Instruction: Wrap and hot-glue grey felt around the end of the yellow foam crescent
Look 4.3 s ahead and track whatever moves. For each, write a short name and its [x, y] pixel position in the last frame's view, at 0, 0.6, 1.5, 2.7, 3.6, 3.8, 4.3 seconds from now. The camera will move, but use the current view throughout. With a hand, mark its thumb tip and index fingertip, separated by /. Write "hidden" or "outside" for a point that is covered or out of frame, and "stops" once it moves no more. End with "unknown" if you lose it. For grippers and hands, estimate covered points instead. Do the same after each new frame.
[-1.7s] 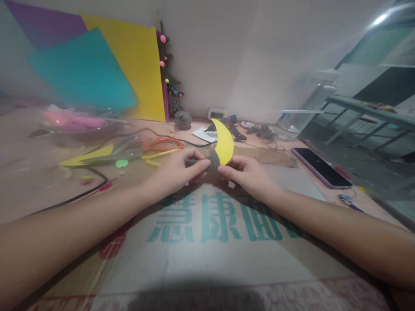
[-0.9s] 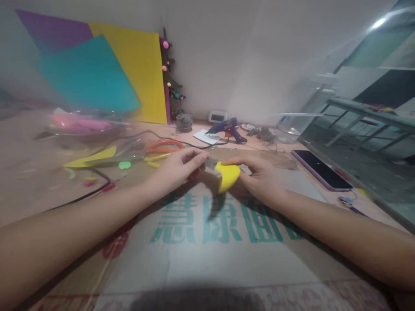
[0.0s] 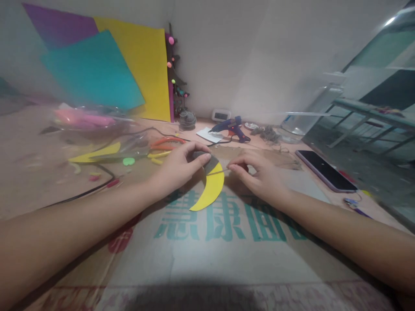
yellow foam crescent with grey wrapping: [215, 180] [221, 169] [220, 170] [222, 165] [225, 166] [226, 166] [222, 168]
blue hot glue gun: [232, 126] [232, 126] [232, 126] [232, 126] [230, 125] [233, 123] [263, 132]
grey yarn strand: [222, 171] [226, 161] [228, 164] [233, 215] [244, 221] stops
left hand: [211, 156]/[209, 155] [220, 167]/[215, 167] [215, 167]/[210, 172] [207, 150]/[202, 157] [212, 157]/[208, 164] [212, 157]/[207, 164] [210, 156]/[201, 165]

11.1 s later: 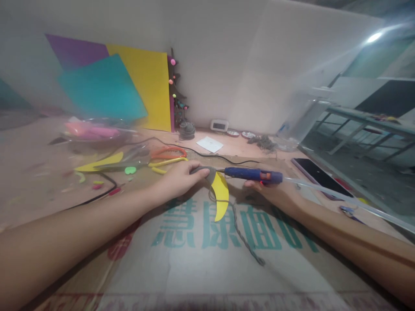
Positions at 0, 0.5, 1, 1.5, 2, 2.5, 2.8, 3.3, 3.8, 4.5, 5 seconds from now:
yellow foam crescent with grey wrapping: [220, 187] [221, 186] [221, 186] [220, 184] [218, 174] [216, 179] [215, 174] [220, 189] [221, 191] [220, 195] [220, 198]
blue hot glue gun: hidden [265, 149] [233, 134] [227, 138] stops
grey yarn strand: [241, 235] [242, 235] [242, 234] [241, 233] [240, 223] [242, 184] [202, 199] [231, 172] [226, 183] [222, 179] hidden
left hand: [211, 170]/[205, 178] [210, 167]/[202, 178] [210, 168]/[205, 178] [210, 167]/[205, 177] [204, 159]/[200, 168] [205, 164]/[200, 172] [207, 166]/[201, 175] [210, 171]/[202, 180] [211, 172]/[203, 181] [212, 176]/[202, 184] [213, 180]/[203, 188]

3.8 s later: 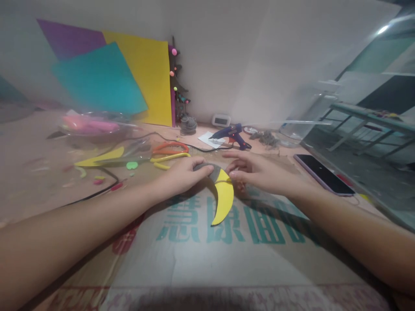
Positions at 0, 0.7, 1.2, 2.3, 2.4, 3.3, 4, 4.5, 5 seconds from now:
yellow foam crescent with grey wrapping: [224, 187] [224, 191] [224, 193] [226, 171] [226, 173] [229, 185] [231, 194] [229, 178] [228, 185]
grey yarn strand: [230, 179] [225, 174] hidden hidden hidden [227, 164] hidden hidden hidden
left hand: [215, 167]/[206, 176] [216, 171]/[205, 180] [217, 175]/[207, 184] [211, 157]/[202, 170] [212, 159]/[203, 172] [217, 167]/[205, 180] [221, 175]/[210, 187] [214, 161]/[205, 175] [220, 176]/[216, 173]
right hand: [229, 174]/[219, 158] [228, 171]/[227, 174] [226, 171]/[225, 174] [230, 163]/[231, 174] [228, 165]/[229, 176] [229, 167]/[224, 157] [224, 174]/[220, 177] [238, 156]/[231, 164] [223, 173]/[221, 182]

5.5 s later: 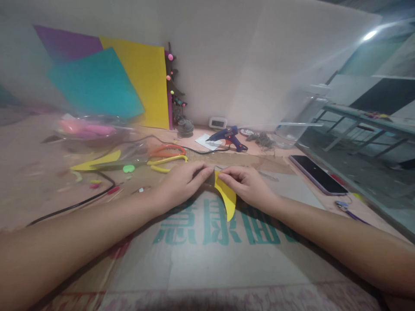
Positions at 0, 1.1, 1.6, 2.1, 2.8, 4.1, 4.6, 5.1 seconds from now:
right hand: [219, 176]/[217, 183] [220, 173]/[223, 185] [217, 177]/[216, 186] [221, 171]/[225, 183] [221, 174]/[219, 175] [218, 176]/[220, 186] [217, 177]/[220, 186] [223, 168]/[234, 182]

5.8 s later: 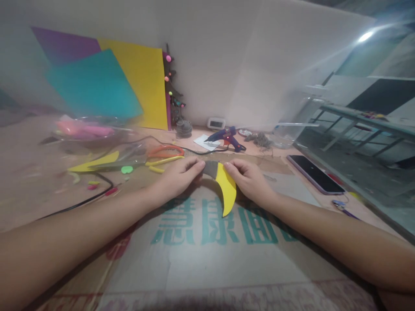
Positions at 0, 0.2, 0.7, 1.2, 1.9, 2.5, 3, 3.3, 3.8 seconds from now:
yellow foam crescent with grey wrapping: [224, 179] [225, 182] [212, 186] [213, 187] [209, 182] [222, 164] [215, 169] [215, 166] [221, 169]
left hand: [205, 162]/[200, 178] [208, 164]/[198, 178] [208, 161]/[202, 169] [207, 163]/[202, 172] [204, 157]/[201, 161] [208, 160]/[201, 173] [205, 159]/[195, 174] [203, 157]/[196, 170] [208, 166]/[203, 169]
right hand: [224, 164]/[228, 177] [222, 167]/[224, 178] [218, 176]/[224, 189] [220, 174]/[217, 177] [216, 180]/[220, 183] [231, 170]/[233, 171] [225, 172]/[235, 175] [232, 160]/[241, 162] [240, 149]/[241, 139]

